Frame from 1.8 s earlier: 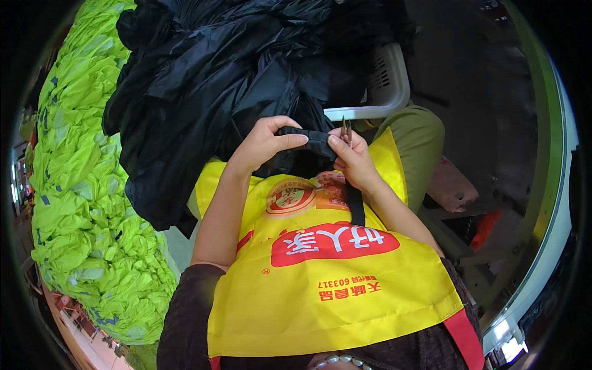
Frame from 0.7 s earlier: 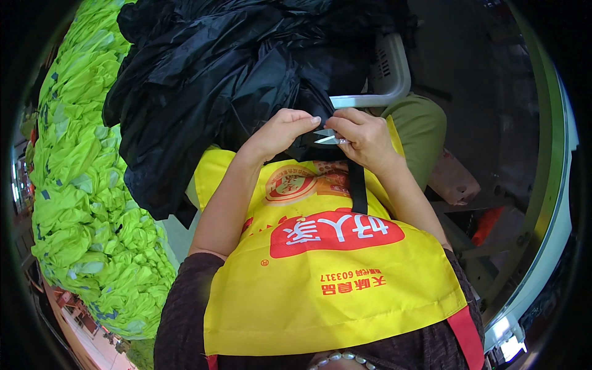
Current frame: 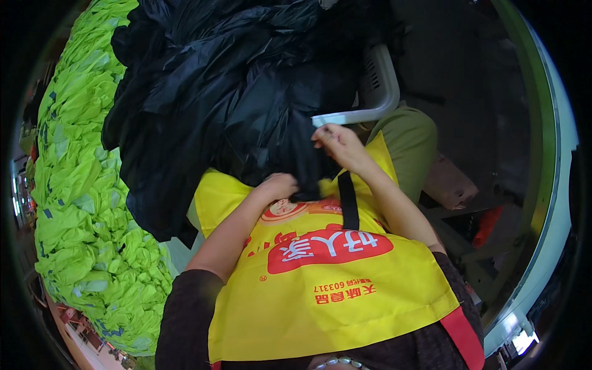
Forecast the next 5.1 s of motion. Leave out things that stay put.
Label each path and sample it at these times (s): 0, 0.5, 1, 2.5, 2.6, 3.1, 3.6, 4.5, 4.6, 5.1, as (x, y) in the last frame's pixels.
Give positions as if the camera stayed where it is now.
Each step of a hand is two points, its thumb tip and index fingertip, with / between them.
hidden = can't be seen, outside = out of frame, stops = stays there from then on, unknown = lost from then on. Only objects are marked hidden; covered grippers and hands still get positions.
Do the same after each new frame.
small thread snips: (328, 131) (361, 99) (366, 100) (362, 108) (361, 108) (350, 99) (333, 105) (333, 102) (332, 103) (341, 113)
black nylon garment: (294, 162) (289, 125) (316, 137) hidden hidden hidden hidden hidden hidden hidden
black nylon garment: hidden (327, 82) (319, 89) (296, 130) (297, 128) (297, 131) (285, 123) (291, 134) stops
left hand: (296, 189)/(290, 187) (318, 156)/(309, 155) (349, 121)/(351, 122) (284, 165)/(278, 159) (292, 161)/(288, 147) (308, 100)/(307, 99) (240, 79)/(250, 84) (302, 109)/(301, 116) (299, 103)/(302, 113) (298, 99)/(301, 110)
right hand: (319, 132)/(316, 140) (350, 100)/(342, 103) (363, 88)/(352, 91) (339, 113)/(353, 122) (338, 113)/(352, 122) (328, 110)/(338, 113) (315, 118)/(314, 117) (316, 107)/(316, 114) (316, 107)/(316, 114) (321, 116)/(320, 103)

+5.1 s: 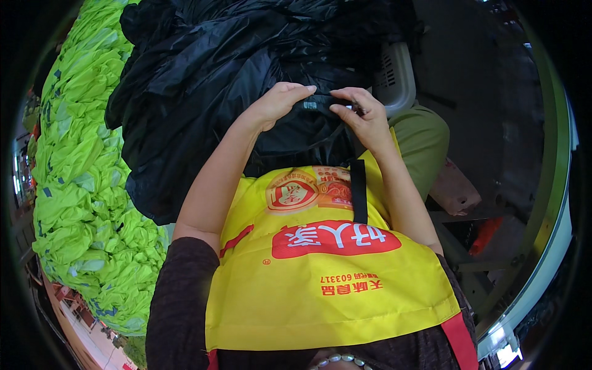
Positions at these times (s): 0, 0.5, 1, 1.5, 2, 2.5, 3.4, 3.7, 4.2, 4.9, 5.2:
small thread snips: (357, 107) (327, 122) (331, 151) (337, 113) (342, 106) (360, 91) (317, 133) (317, 140) (329, 123) (352, 90) (373, 105)
black nylon garment: (305, 124) (301, 134) (301, 131) (305, 133) (305, 134) (307, 135) (292, 138) (292, 138) (292, 138) hidden hidden
black nylon garment: hidden hidden hidden hidden hidden hidden (346, 78) (343, 83) (311, 50) (295, 108) (290, 120)
left hand: (313, 88)/(314, 99) (321, 98)/(321, 105) (320, 97)/(319, 104) (322, 96)/(320, 104) (323, 96)/(322, 102) (316, 114)/(317, 113) (324, 88)/(323, 89) (338, 89)/(344, 67) (264, 15)/(277, 20) (264, 110)/(256, 102) (236, 123)/(234, 118)
right hand: (336, 108)/(335, 95) (339, 120)/(338, 113) (326, 152)/(325, 144) (343, 122)/(349, 111) (350, 112)/(352, 105) (348, 95)/(345, 100) (309, 131)/(301, 130) (312, 137)/(308, 139) (316, 131)/(306, 133) (332, 101)/(331, 94) (351, 105)/(351, 102)

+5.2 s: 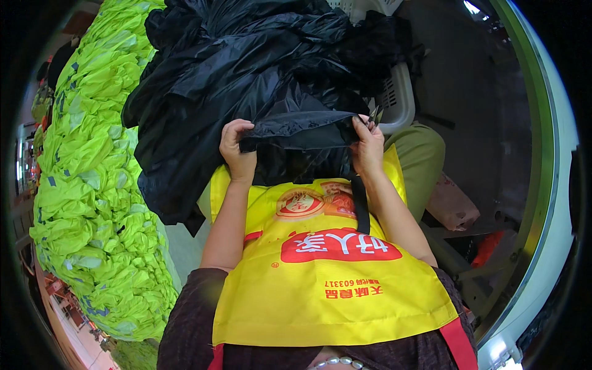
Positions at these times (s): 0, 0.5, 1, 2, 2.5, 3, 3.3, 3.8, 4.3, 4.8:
small thread snips: (374, 119) (305, 142) (308, 145) (314, 153) (351, 116) (357, 113) (352, 113) (343, 143) (339, 138) (342, 106)
black nylon garment: (301, 129) (283, 137) (283, 141) (297, 145) (311, 145) (328, 133) (335, 135) (308, 134) (298, 151) (303, 141)
left hand: (252, 130)/(251, 125) (273, 135)/(272, 126) (267, 141)/(272, 136) (303, 173)/(302, 173) (302, 164)/(300, 166) (306, 132)/(314, 115) (340, 108)/(337, 97) (269, 146)/(276, 136) (266, 147)/(271, 143) (304, 115)/(309, 121)
right hand: (354, 119)/(354, 117) (308, 144)/(300, 127) (308, 147)/(303, 138) (319, 154)/(316, 169) (335, 128)/(346, 111) (348, 119)/(348, 116) (345, 119)/(346, 116) (346, 140)/(341, 132) (327, 146)/(331, 149) (331, 113)/(332, 121)

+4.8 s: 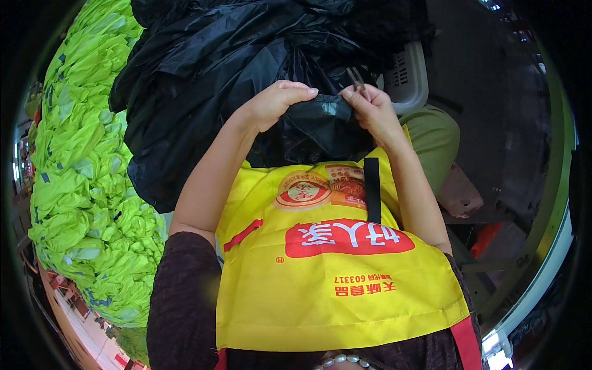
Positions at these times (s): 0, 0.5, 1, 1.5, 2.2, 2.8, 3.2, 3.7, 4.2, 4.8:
small thread snips: (358, 85) (341, 96) (332, 96) (310, 120) (322, 143) (331, 123) (414, 118) (352, 58) (361, 63) (407, 131)
black nylon garment: (316, 125) (317, 131) (294, 135) (292, 128) (311, 118) (311, 118) (311, 118) hidden hidden hidden
black nylon garment: hidden hidden hidden (338, 75) (337, 84) (306, 18) (362, 61) (329, 61) (326, 78) (343, 122)
left hand: (314, 92)/(319, 100) (314, 97)/(319, 101) (277, 102)/(284, 108) (278, 163)/(269, 159) (323, 92)/(321, 76) (239, 44)/(254, 37) (273, 74)/(279, 76) (299, 93)/(296, 84) (300, 61)/(300, 67) (307, 122)/(307, 121)
right hand: (345, 91)/(346, 100) (327, 106)/(329, 102) (318, 106)/(311, 107) (303, 126)/(295, 122) (317, 133)/(305, 130) (325, 123)/(313, 121) (420, 113)/(417, 106) (328, 56)/(333, 63) (348, 67)/(348, 72) (400, 131)/(397, 139)

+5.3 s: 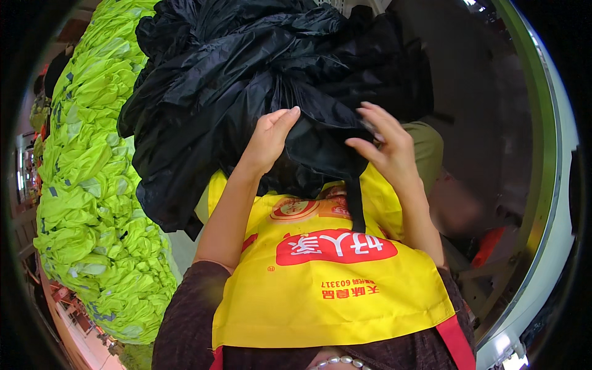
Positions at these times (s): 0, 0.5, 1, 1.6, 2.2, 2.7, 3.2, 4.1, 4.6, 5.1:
small thread snips: (372, 130) (368, 103) (360, 108) (338, 128) (325, 150) (362, 128) (338, 133) (360, 133) (445, 104) (411, 112)
black nylon garment: (322, 141) (316, 137) (320, 144) (314, 151) (312, 161) (321, 151) (320, 155) (310, 152) (288, 143) (270, 130)
left hand: (295, 111)/(296, 128) (279, 126)/(281, 131) (317, 119)/(320, 121) (316, 116)/(321, 120) (327, 119)/(330, 125) (322, 121)/(324, 126) (322, 121)/(325, 126) (297, 181)/(297, 181) (275, 180)/(276, 178) (309, 147)/(307, 134)
right hand: (356, 138)/(364, 114) (357, 111)/(357, 116) (347, 115)/(346, 121) (334, 130)/(332, 117) (334, 144)/(337, 140) (360, 140)/(364, 128) (347, 141)/(350, 127) (347, 134)/(347, 128) (435, 103)/(441, 108) (389, 117)/(394, 104)

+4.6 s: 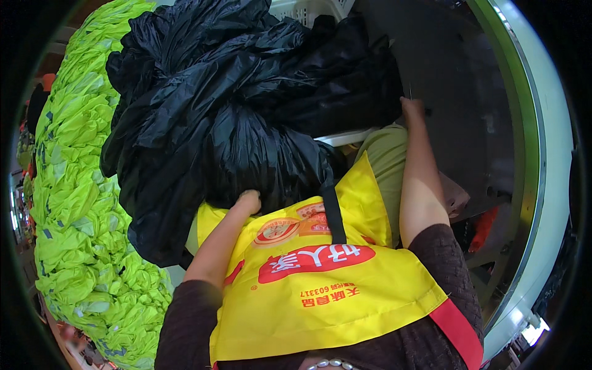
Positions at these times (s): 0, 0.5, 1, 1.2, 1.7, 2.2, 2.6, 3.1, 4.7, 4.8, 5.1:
small thread snips: (411, 95) (372, 114) (333, 221) (329, 173) (359, 142) (305, 203) (336, 171) (356, 143) (315, 206) (304, 206) (322, 170)
black nylon garment: (264, 162) (239, 156) hidden hidden hidden hidden hidden hidden hidden hidden hidden
black nylon garment: (356, 92) (338, 96) (280, 180) (273, 180) (261, 194) (277, 196) (277, 184) (290, 174) (275, 198) (273, 199) (283, 209)
left hand: (257, 200)/(258, 197) (278, 166)/(275, 153) (247, 154)/(248, 146) (238, 160)/(241, 147) (210, 201)/(214, 192) (269, 208)/(268, 171) (274, 150)/(277, 144) (262, 151)/(263, 143) (244, 188)/(245, 178) (246, 188)/(247, 179) (257, 190)/(262, 186)
right hand: (400, 97)/(407, 100) (351, 123)/(353, 110) (315, 218)/(314, 211) (317, 185)/(328, 164) (333, 158)/(340, 152) (313, 208)/(306, 196) (321, 184)/(322, 174) (345, 145)/(341, 144) (316, 209)/(313, 184) (309, 210)/(300, 186) (304, 179)/(306, 176)

